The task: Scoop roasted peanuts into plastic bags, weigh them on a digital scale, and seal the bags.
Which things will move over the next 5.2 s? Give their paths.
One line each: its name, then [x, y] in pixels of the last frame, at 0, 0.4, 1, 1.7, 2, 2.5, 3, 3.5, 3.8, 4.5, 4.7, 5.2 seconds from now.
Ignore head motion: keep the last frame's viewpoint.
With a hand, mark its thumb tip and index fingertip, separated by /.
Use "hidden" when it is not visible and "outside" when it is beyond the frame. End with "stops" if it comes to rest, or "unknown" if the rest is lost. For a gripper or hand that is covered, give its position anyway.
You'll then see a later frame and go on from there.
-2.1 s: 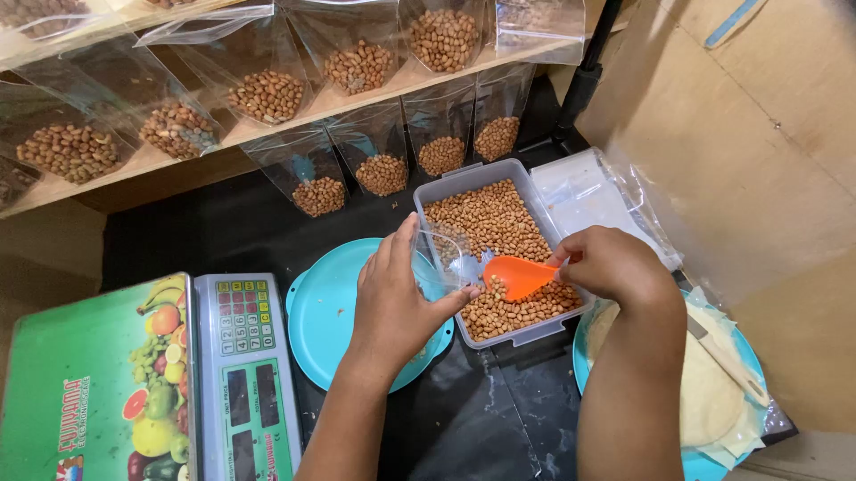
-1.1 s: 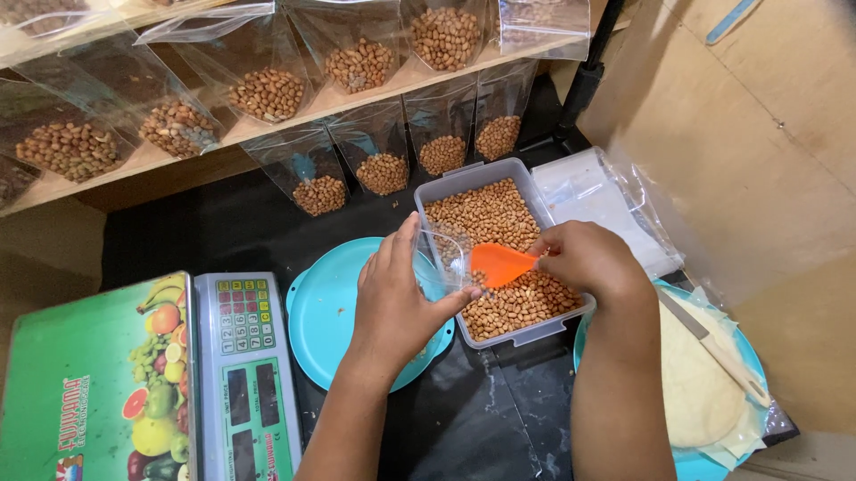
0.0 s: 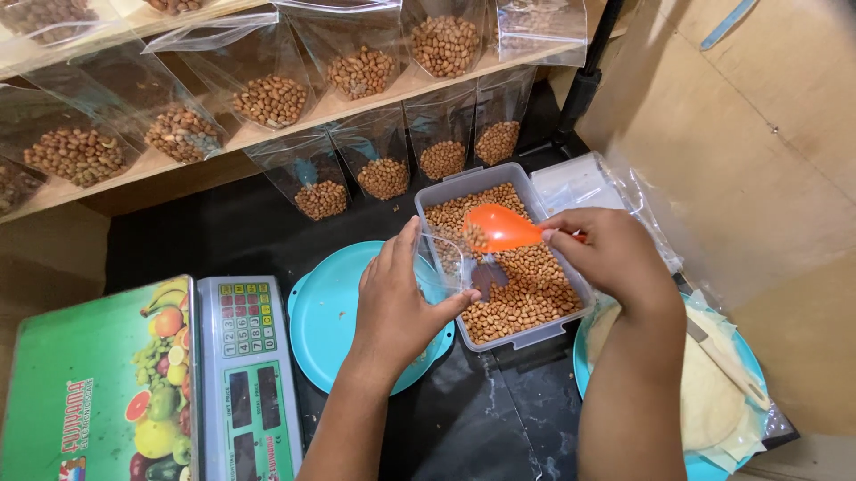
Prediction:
orange plastic spoon: [515, 230] [529, 201] [521, 197] [481, 216] [479, 217] [516, 220] [514, 251] [516, 268] [516, 274] [499, 274] [507, 264] [505, 260]
right hand: [549, 238]/[546, 227] [578, 212]/[574, 200] [569, 216]/[570, 197] [528, 236]/[532, 217] [522, 240]/[529, 222] [552, 235]/[553, 221] [545, 262]/[546, 246] [553, 274]/[547, 256] [553, 279]/[546, 266] [526, 269]/[525, 262] [541, 263]/[541, 258] [537, 261]/[537, 255]

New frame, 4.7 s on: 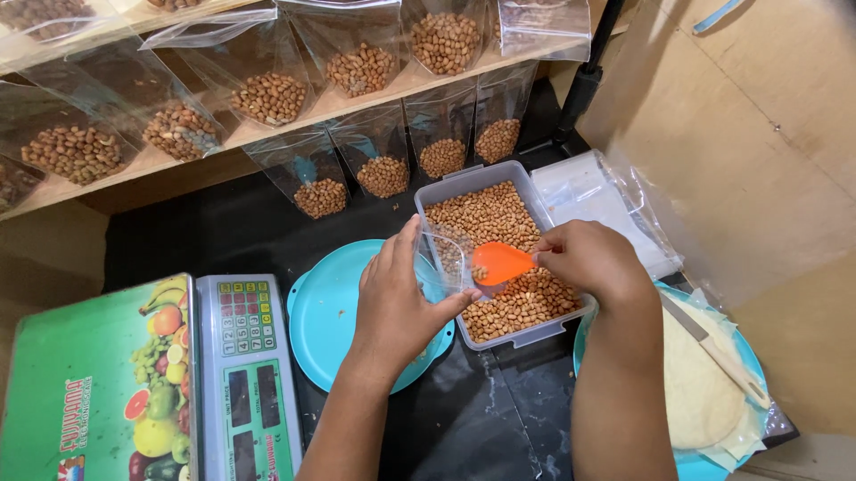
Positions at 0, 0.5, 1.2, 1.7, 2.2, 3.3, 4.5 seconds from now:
orange plastic spoon: [508, 263] [506, 259] [503, 272] [527, 201] [509, 203] [491, 221] [510, 278]
right hand: [542, 262]/[542, 257] [538, 261]/[538, 255] [537, 269]/[534, 264] [572, 217]/[571, 208] [549, 217]/[552, 207] [535, 237]/[540, 220] [543, 278]/[537, 264]

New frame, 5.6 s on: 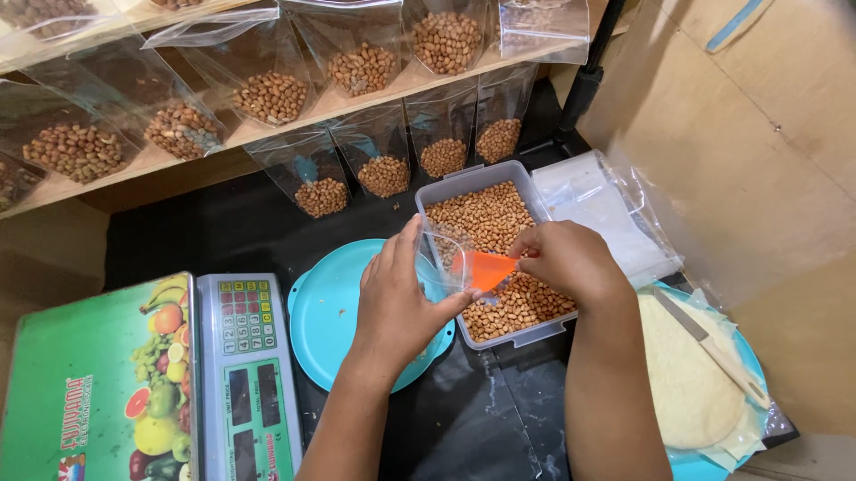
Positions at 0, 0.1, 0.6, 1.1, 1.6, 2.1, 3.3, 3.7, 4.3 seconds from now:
orange plastic spoon: [492, 270] [499, 276] [511, 255] [531, 205] [519, 192] [517, 195] [505, 210] [505, 208] [499, 214]
right hand: [524, 267]/[518, 254] [527, 274]/[519, 261] [549, 256]/[546, 249] [582, 215]/[575, 208] [560, 226]/[551, 203] [561, 227]/[556, 208] [544, 237]/[542, 221] [546, 240]/[531, 209] [547, 245]/[527, 218]

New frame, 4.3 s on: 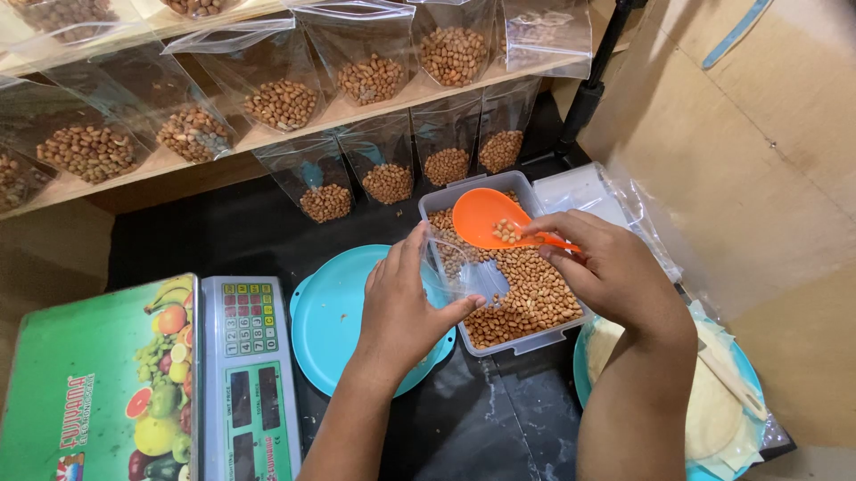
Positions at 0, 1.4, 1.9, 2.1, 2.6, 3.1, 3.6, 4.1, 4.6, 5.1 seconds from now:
orange plastic spoon: [503, 223] [504, 227] [497, 229] [494, 231] [487, 234] [486, 236] [488, 234] [484, 235] [486, 233] [510, 217]
right hand: [549, 254]/[529, 227] [546, 252]/[547, 237] [542, 257]/[538, 239] [539, 256]/[535, 240] [533, 256]/[526, 246] [535, 259]/[526, 246] [533, 263]/[527, 249] [527, 259]/[524, 249] [532, 259]/[527, 251] [544, 242]/[540, 230]

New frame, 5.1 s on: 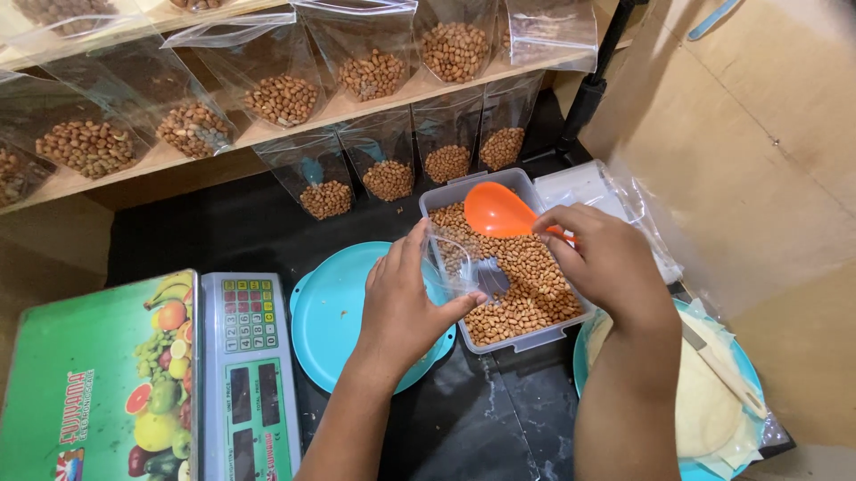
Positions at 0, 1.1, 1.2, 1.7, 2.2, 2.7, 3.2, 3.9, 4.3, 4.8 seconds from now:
orange plastic spoon: [510, 215] [501, 276] [502, 270] [516, 207] [533, 189] [526, 210] [516, 215] [499, 223] [490, 225] [517, 215]
right hand: [544, 240]/[540, 228] [537, 274]/[521, 262] [542, 269]/[528, 256] [562, 226]/[549, 211] [572, 202]/[559, 215] [540, 224]/[584, 261] [547, 228]/[555, 235] [531, 232]/[539, 221] [522, 236]/[531, 223] [551, 229]/[560, 219]

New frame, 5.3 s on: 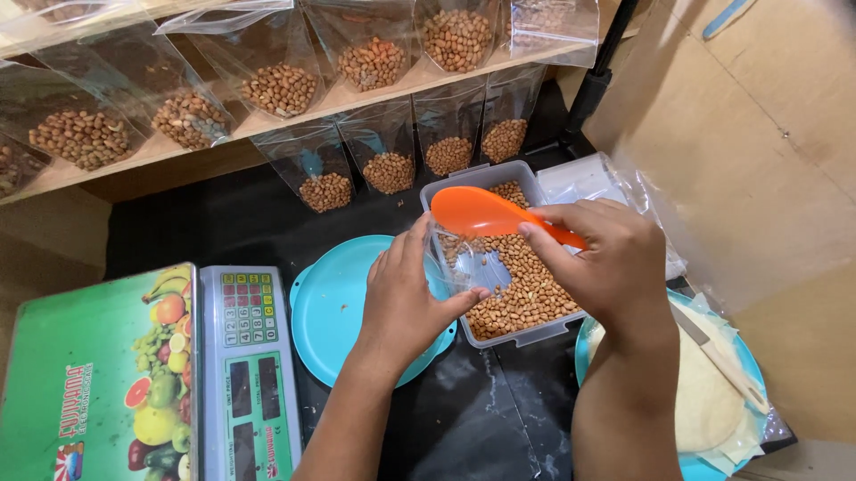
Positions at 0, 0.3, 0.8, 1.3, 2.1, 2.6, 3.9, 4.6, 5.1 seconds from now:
orange plastic spoon: [494, 216] [507, 208] [526, 207] [510, 248] [502, 261] [522, 204] [524, 197] [494, 227] [498, 225]
right hand: [530, 227]/[538, 211] [540, 220]/[552, 207] [552, 225]/[565, 211] [542, 258]/[539, 242] [539, 263]/[534, 253] [563, 220]/[558, 213] [551, 212]/[572, 229] [543, 242]/[541, 225] [541, 241]/[543, 222]

